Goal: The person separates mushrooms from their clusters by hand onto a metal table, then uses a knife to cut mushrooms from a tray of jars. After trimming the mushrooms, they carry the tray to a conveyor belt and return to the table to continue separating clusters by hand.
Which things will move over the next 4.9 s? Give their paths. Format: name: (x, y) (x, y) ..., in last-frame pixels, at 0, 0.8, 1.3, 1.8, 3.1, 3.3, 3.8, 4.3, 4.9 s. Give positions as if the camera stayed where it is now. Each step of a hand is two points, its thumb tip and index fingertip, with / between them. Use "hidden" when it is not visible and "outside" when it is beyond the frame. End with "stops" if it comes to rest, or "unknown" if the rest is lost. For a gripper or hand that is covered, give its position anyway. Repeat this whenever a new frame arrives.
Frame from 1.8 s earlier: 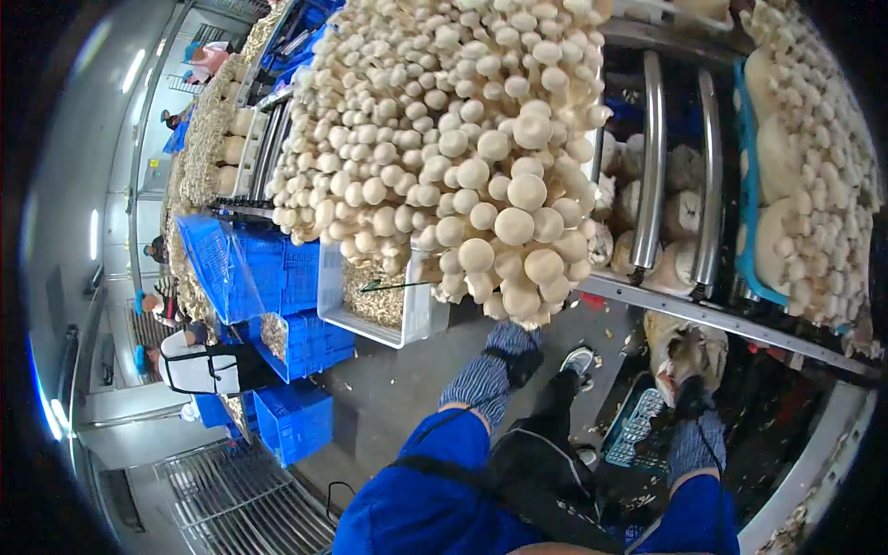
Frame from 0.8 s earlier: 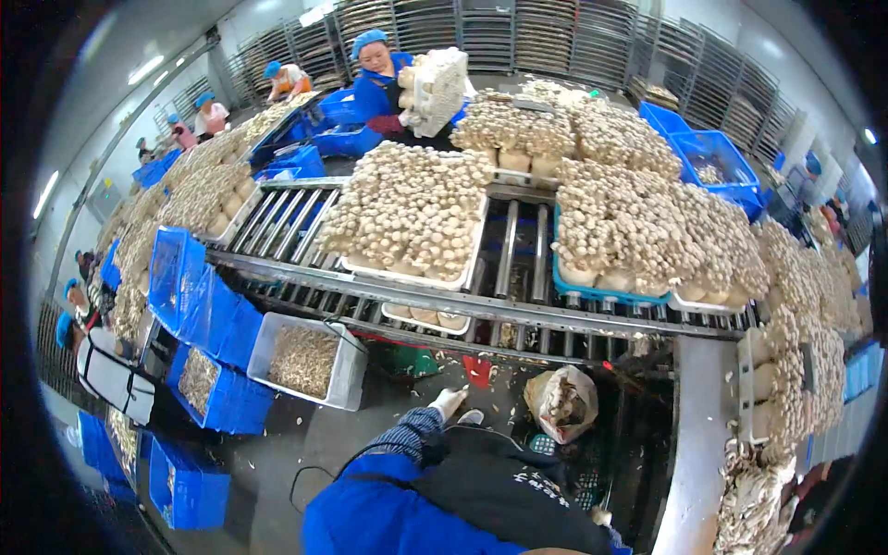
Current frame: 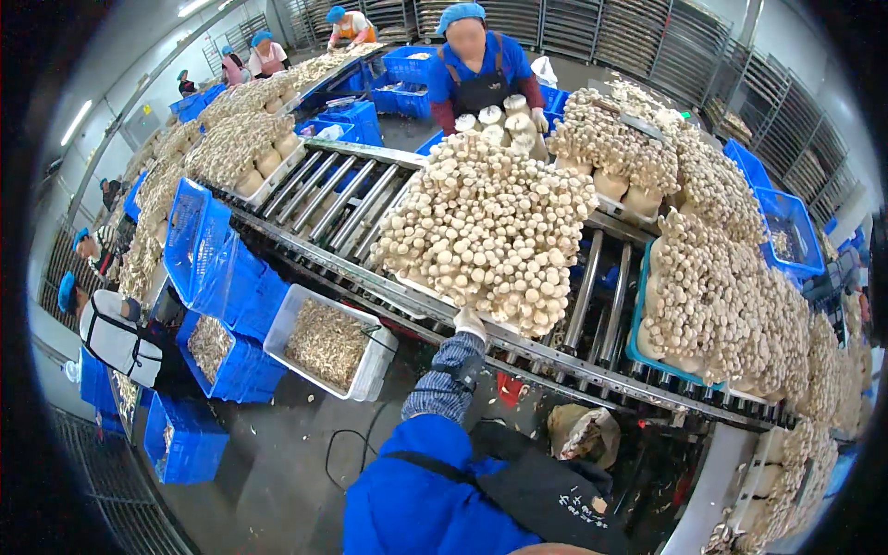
white tray of mushroom jars: (486, 236) (511, 275) (524, 281) (541, 374) outside outside outside (637, 526) (686, 439)
left hand: (464, 299)/(467, 298) (414, 352)/(415, 346) (396, 313)/(398, 311) (436, 325)/(437, 323) (621, 441)/(616, 441) (619, 441)/(615, 442) (595, 454)/(591, 455) (548, 493)/(545, 494) (567, 468)/(563, 471)
right hand: (593, 486)/(593, 483) (598, 363)/(594, 357) (581, 377)/(579, 372) (574, 418)/(576, 412) unknown

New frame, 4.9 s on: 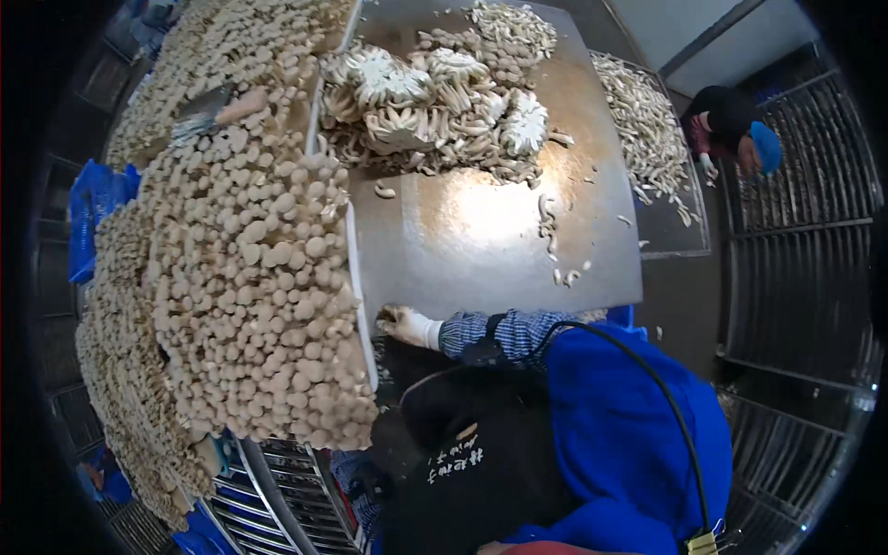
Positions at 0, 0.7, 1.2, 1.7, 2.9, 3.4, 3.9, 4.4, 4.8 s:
white tray of mushroom jars: (261, 291) (269, 264) stops
handful of loose mushrooms: hidden hidden hidden (495, 222) (551, 235) (647, 304) hidden hidden hidden
left hand: (344, 409)/(350, 407) (454, 235)/(438, 221) (462, 198)/(453, 193) (497, 235)/(484, 214) (510, 219)/(496, 207) (504, 191)/(489, 180) (462, 199)/(456, 192) (458, 234)/(431, 207) (514, 232)/(496, 200)
right hand: (379, 322)/(380, 315) (522, 211)/(520, 195) (526, 236)/(521, 217) (495, 215)/(488, 211) (549, 230)/(545, 224) (643, 295)/(646, 299) (571, 230)/(568, 214) (477, 199)/(478, 186) (528, 188)/(528, 178)

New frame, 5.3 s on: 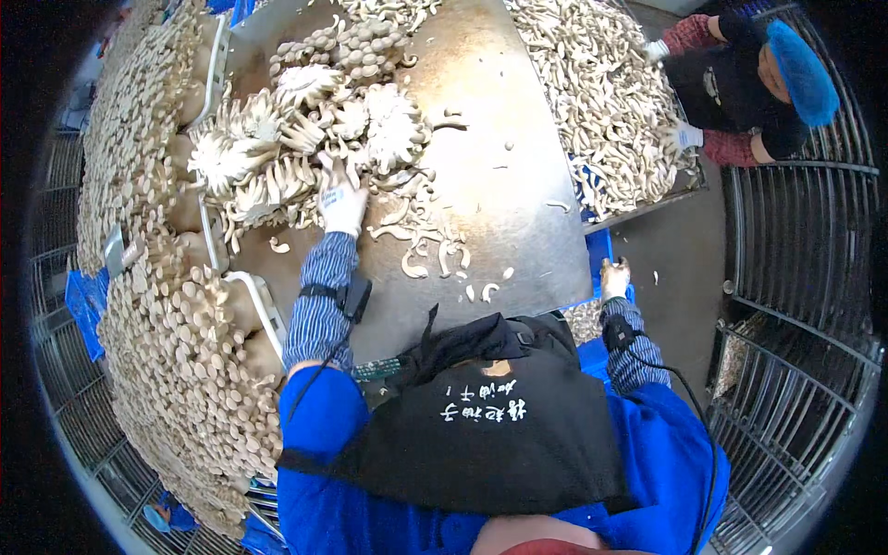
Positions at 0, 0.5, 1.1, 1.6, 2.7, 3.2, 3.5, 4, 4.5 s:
left hand: (361, 189)/(337, 160) (388, 233)/(389, 228) (357, 233)/(357, 221) (355, 229)/(365, 220) (475, 279)/(469, 268) (426, 239)/(410, 217) (416, 237)/(405, 223) (366, 201)/(352, 175) (385, 220)/(380, 209)
right hand: (600, 260)/(613, 255) (422, 243)/(420, 208) (407, 276)/(402, 254) (395, 249)/(398, 230) (480, 261)/(476, 258) (606, 263)/(606, 270) (550, 245)/(555, 233) (557, 252)/(554, 248) (542, 245)/(555, 225)

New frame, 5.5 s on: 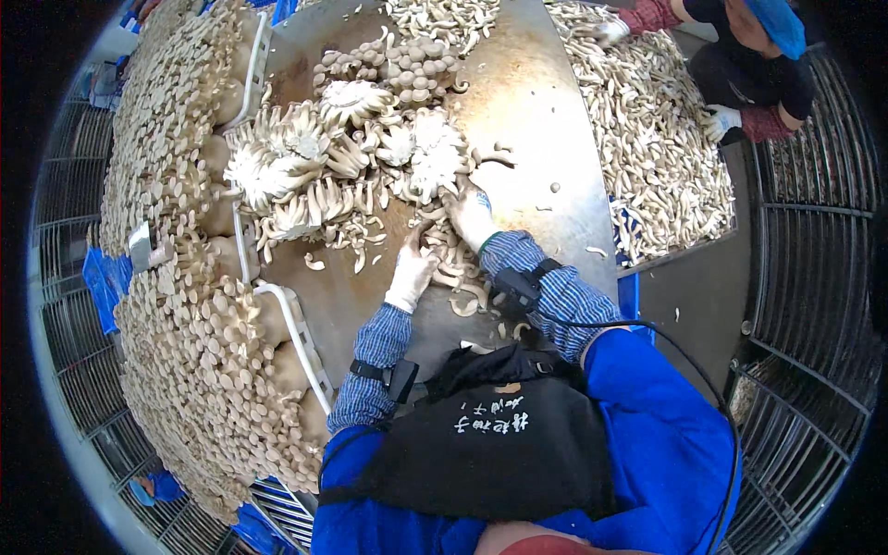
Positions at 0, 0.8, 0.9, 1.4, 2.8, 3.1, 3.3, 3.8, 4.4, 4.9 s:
cut mushroom cluster: (436, 155) (436, 155) (436, 155) (436, 155) (436, 155) (436, 155) (436, 155) (448, 139) (458, 227) (415, 261)
left hand: (442, 246)/(433, 221) (435, 275)/(435, 253) (433, 276)/(433, 255) (436, 257)/(437, 243) (439, 278)/(426, 242) (415, 262)/(405, 247) (409, 263)/(393, 251) (387, 255)/(376, 243) (448, 268)/(440, 248) (423, 271)/(402, 253)
right hand: (443, 194)/(456, 176) (439, 208)/(449, 202) (445, 211)/(453, 203) (593, 291)/(596, 281) (448, 254)/(445, 249) (465, 250)/(462, 240) (451, 217)/(464, 175) (444, 147)/(443, 111) (498, 215)/(471, 207) (435, 272)/(440, 237)

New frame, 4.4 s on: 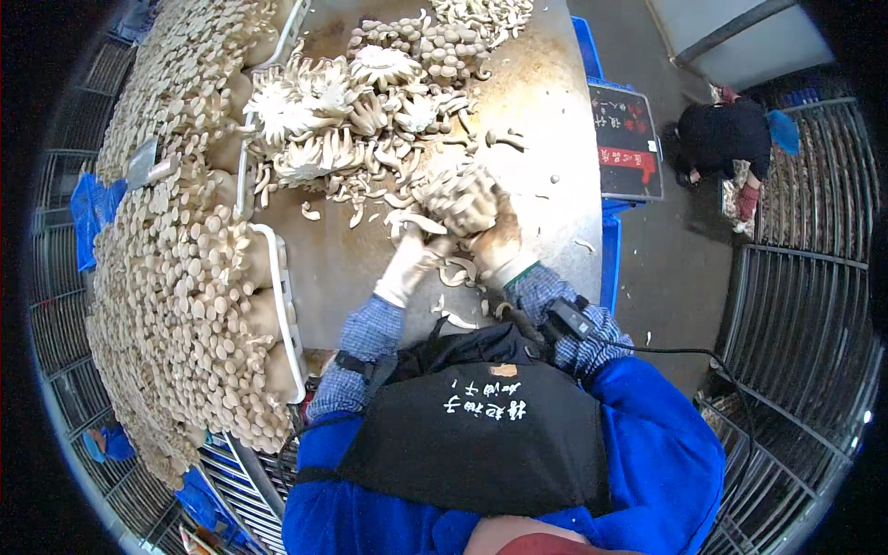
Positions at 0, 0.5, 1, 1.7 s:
cut mushroom cluster: (458, 197) (413, 220) (418, 221) (402, 222)
left hand: (441, 236)/(437, 216) (420, 229)/(402, 210) (420, 238)/(411, 216) (399, 238)/(377, 210)
right hand: (498, 190)/(474, 180) (434, 229)/(444, 197) (449, 226)/(454, 207) (439, 236)/(440, 208)

